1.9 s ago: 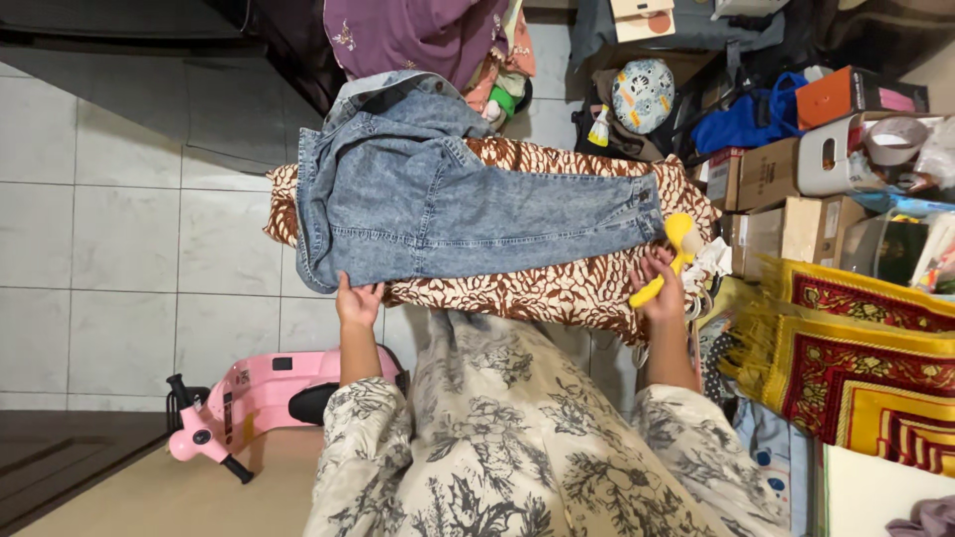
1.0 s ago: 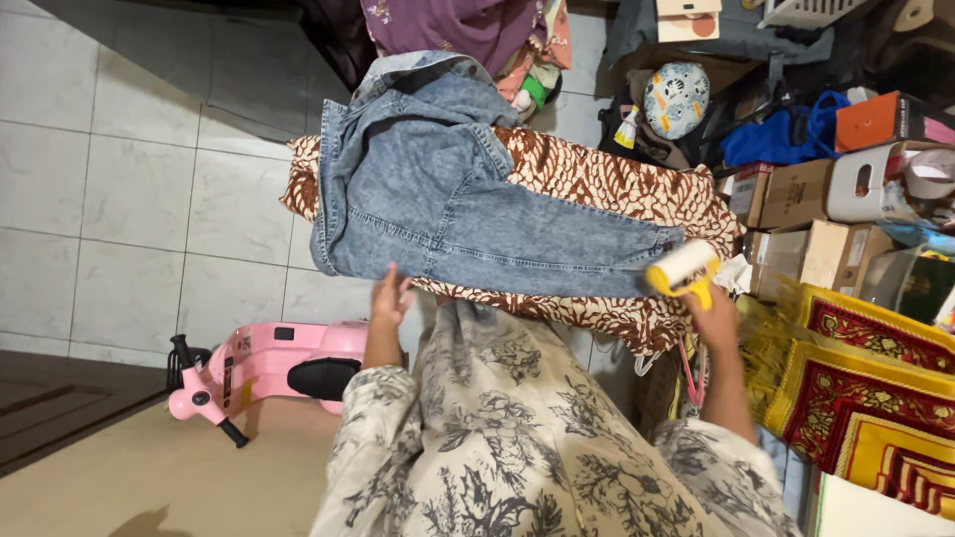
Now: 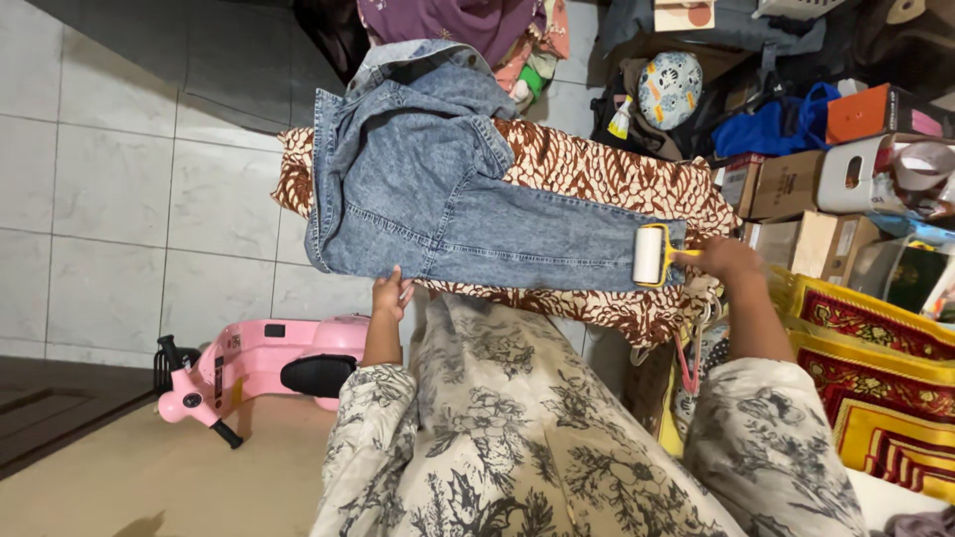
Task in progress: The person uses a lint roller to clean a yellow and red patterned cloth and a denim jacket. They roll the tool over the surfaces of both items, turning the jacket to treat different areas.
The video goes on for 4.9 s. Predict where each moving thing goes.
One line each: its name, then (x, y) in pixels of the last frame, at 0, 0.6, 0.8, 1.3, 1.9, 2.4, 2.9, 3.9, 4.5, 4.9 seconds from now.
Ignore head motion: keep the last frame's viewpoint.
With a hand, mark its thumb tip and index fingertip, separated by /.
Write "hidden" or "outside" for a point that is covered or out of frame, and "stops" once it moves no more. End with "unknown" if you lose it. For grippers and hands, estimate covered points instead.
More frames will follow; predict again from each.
yellow-handled lint roller: (657, 255) (675, 257) (692, 249) (499, 256) (503, 253) (568, 250) (531, 223) (562, 250) (428, 261) (670, 278)
left hand: (399, 261)/(398, 267) (399, 262)/(399, 265) (400, 260)/(400, 264) (397, 262)/(395, 264) (371, 256)/(373, 262) (365, 259)/(368, 265) (389, 262)/(386, 268) (350, 252)/(362, 261) (356, 265)/(367, 278) (412, 262)/(415, 269)
right hand: (669, 260)/(695, 254) (688, 260)/(727, 262) (707, 259)/(733, 247) (514, 264)/(536, 263) (521, 256)/(535, 248) (585, 256)/(601, 254) (546, 233)/(558, 233) (584, 256)/(590, 243) (448, 269)/(462, 259) (675, 287)/(710, 287)

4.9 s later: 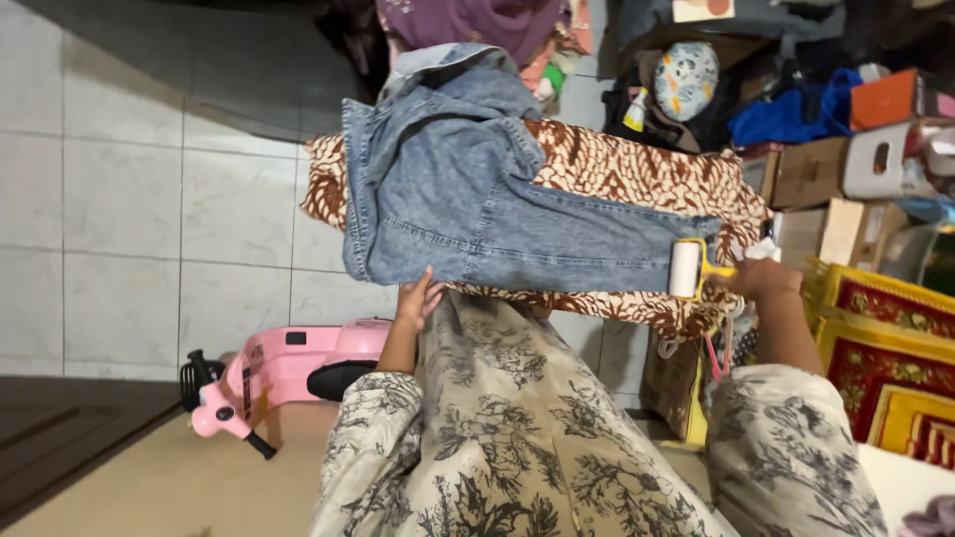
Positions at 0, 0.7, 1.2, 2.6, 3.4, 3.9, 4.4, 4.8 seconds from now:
yellow-handled lint roller: (692, 268) (738, 259) (528, 198) (409, 244) (499, 238) (568, 253) (667, 288) (655, 267)
left hand: (429, 265)/(432, 272) (441, 256)/(444, 262) (445, 261)/(445, 269) (385, 267)/(385, 282) (387, 271)/(388, 281) (373, 272)/(380, 267) (363, 237)/(380, 226) (341, 210)/(356, 206)
right hand: (698, 277)/(734, 275) (751, 264)/(785, 269) (540, 208)/(561, 202) (414, 248)/(435, 234) (515, 244)/(532, 238) (584, 262)/(596, 266) (679, 307)/(688, 298) (684, 283)/(685, 268)

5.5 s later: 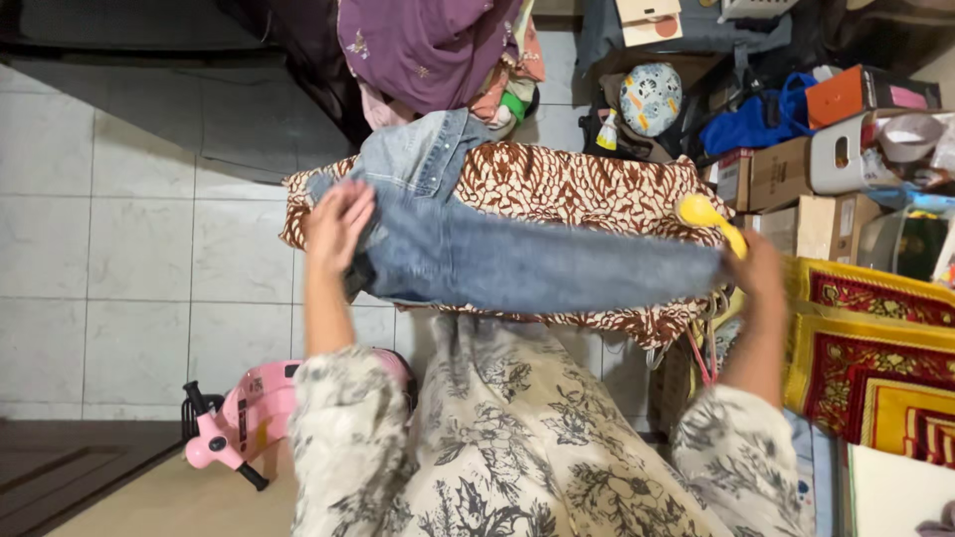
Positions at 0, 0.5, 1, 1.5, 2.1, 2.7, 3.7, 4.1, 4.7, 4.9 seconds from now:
yellow-handled lint roller: (707, 219) (606, 247) (481, 217) (666, 247) (462, 218) (671, 258) (596, 259) (482, 234) (496, 232) (584, 262)
left hand: (339, 192)/(345, 187) (447, 263)/(431, 228) (458, 269)/(444, 230) (448, 266)/(427, 212) (449, 281)/(420, 246) (440, 282)/(412, 240) (362, 244)/(324, 218) (362, 256)/(325, 236) (360, 255)/(340, 241) (389, 231)/(382, 203)
right hand: (724, 250)/(731, 237) (636, 252)/(635, 249) (497, 221)/(515, 225) (673, 248)/(713, 250) (476, 222)/(496, 223) (689, 266)/(717, 262) (607, 263)/(627, 264) (498, 233)/(508, 222) (512, 236)/(527, 238) (596, 266)/(611, 272)

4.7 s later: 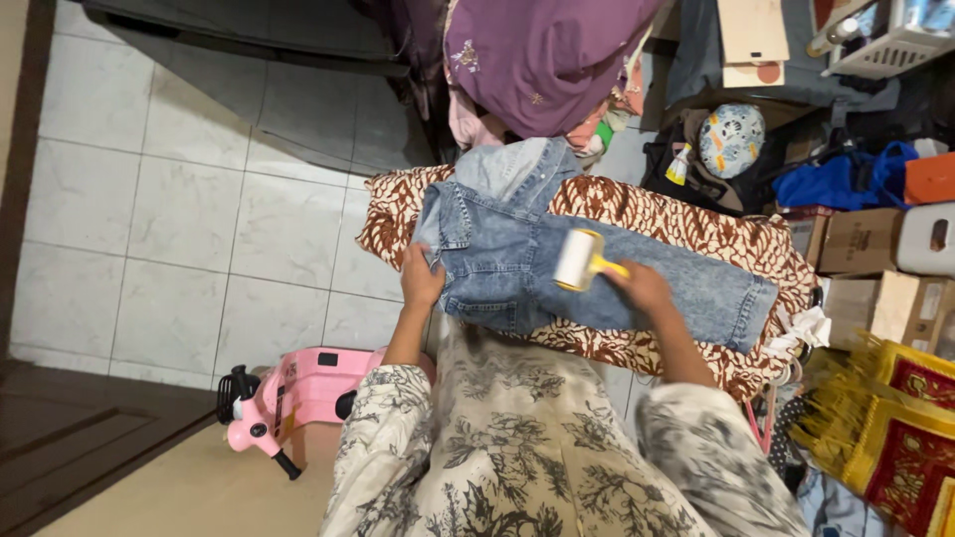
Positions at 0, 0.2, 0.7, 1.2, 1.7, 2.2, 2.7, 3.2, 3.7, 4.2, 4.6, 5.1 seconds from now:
blue denim jacket: (540, 251) (543, 250) (543, 251) (530, 250) (517, 276) (509, 321) (560, 190) (514, 221) (524, 251) (526, 244) (526, 243) (526, 218)
yellow-handled lint roller: (583, 261) (674, 308) (679, 326) (639, 272) (617, 220) (534, 186) outside (555, 289) (736, 272) (813, 262) (753, 196) (910, 161)
left hand: (442, 262)/(425, 246) (478, 245)/(478, 216) (462, 230)/(464, 212) (473, 266)/(475, 253) (446, 337)/(435, 352) (442, 378)/(423, 373) (410, 196)/(432, 180) (373, 250)/(372, 247) (516, 317)/(500, 304) (525, 305)/(542, 333) (501, 312)/(506, 317) (418, 225)/(432, 212)
right hand: (602, 269)/(614, 272) (689, 316)/(699, 323) (674, 345)/(677, 349) (640, 304)/(644, 303) (613, 269)/(618, 260) (550, 241)/(549, 220) (822, 91)/(885, 66) (575, 338)/(581, 318) (708, 297)/(716, 301) (771, 262)/(775, 247) (733, 217)/(747, 203) (854, 166)/(864, 161)

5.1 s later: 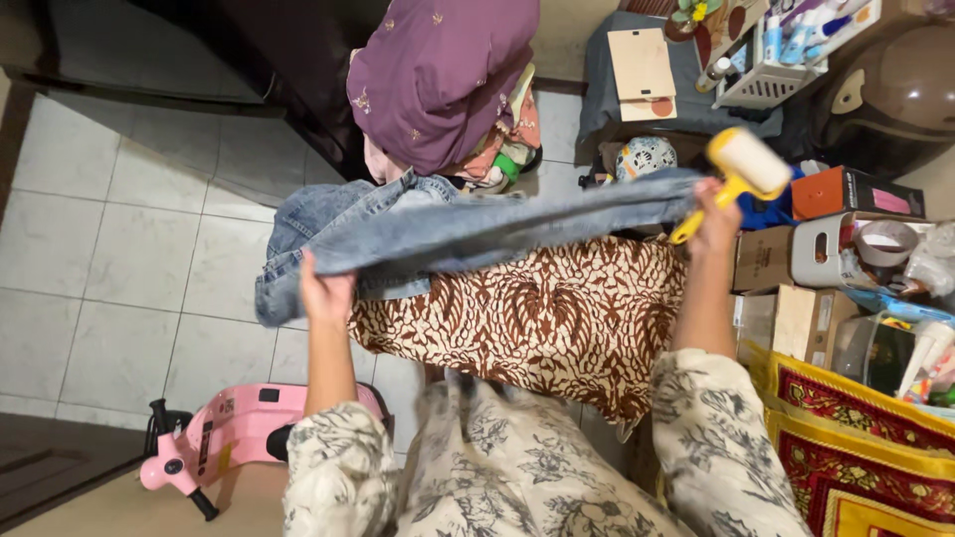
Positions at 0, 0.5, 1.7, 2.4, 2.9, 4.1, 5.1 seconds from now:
blue denim jacket: (410, 239) (403, 265) (396, 295) (408, 289) (358, 220) (395, 275) (395, 270)
yellow-handled lint roller: (742, 172) (682, 317) (677, 344) (686, 352) (812, 243) (437, 322) (475, 322)
left hand: (305, 250)/(323, 236) (330, 311)/(342, 306) (318, 339)/(292, 332) (310, 328)/(308, 333) (174, 219)/(193, 198) (371, 326)/(372, 329) (383, 332)/(379, 337)
right hand: (700, 178)/(709, 174) (646, 321)/(656, 323) (632, 344)/(662, 338) (643, 357)/(670, 348) (733, 253)/(775, 244) (452, 331)/(456, 321) (486, 326)/(491, 317)

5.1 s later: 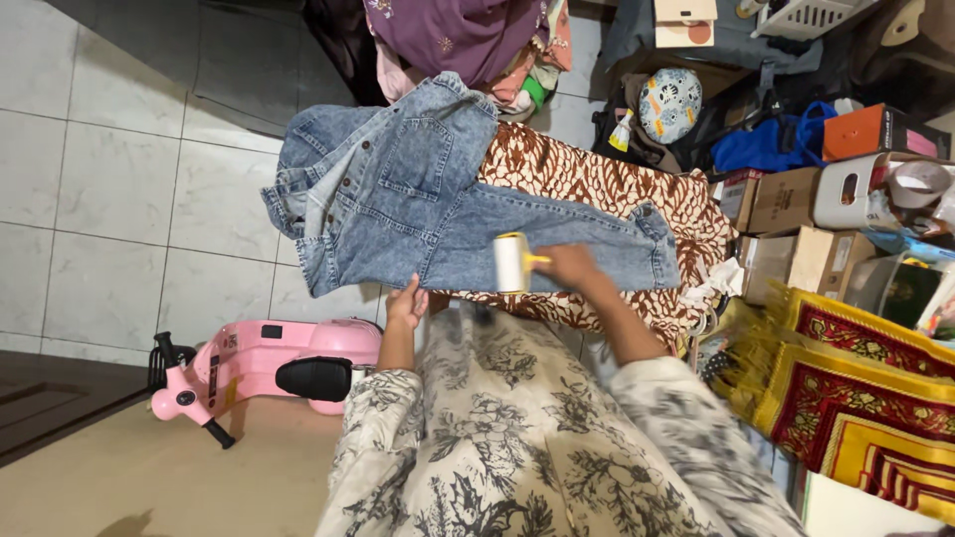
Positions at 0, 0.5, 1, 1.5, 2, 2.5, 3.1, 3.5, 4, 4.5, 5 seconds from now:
blue denim jacket: (433, 206) (435, 207) (438, 209) (438, 207) (445, 210) (444, 215) (447, 211) (448, 206) (460, 206) (461, 211) (428, 219)
yellow-handled lint roller: (516, 263) (661, 268) (588, 267) (523, 239) (586, 246) (487, 224) (454, 260) (477, 262) (716, 287) (747, 266) (825, 262)
left hand: (419, 270)/(414, 275) (419, 270)/(414, 274) (413, 270)/(410, 275) (411, 277)/(405, 277) (397, 273)/(395, 277) (352, 267)/(357, 268) (347, 278)/(342, 278) (341, 273)/(341, 277) (339, 256)/(349, 243) (315, 243)/(325, 229) (266, 226)/(284, 213)
right hand: (529, 267)/(532, 258) (669, 272)/(691, 260) (602, 274)/(617, 266) (535, 248)/(554, 250) (597, 252)/(620, 250) (497, 233)/(516, 240) (468, 267)/(479, 251) (492, 268)/(510, 267) (695, 305)/(706, 308) (703, 279)/(718, 263) (769, 287)/(769, 280)

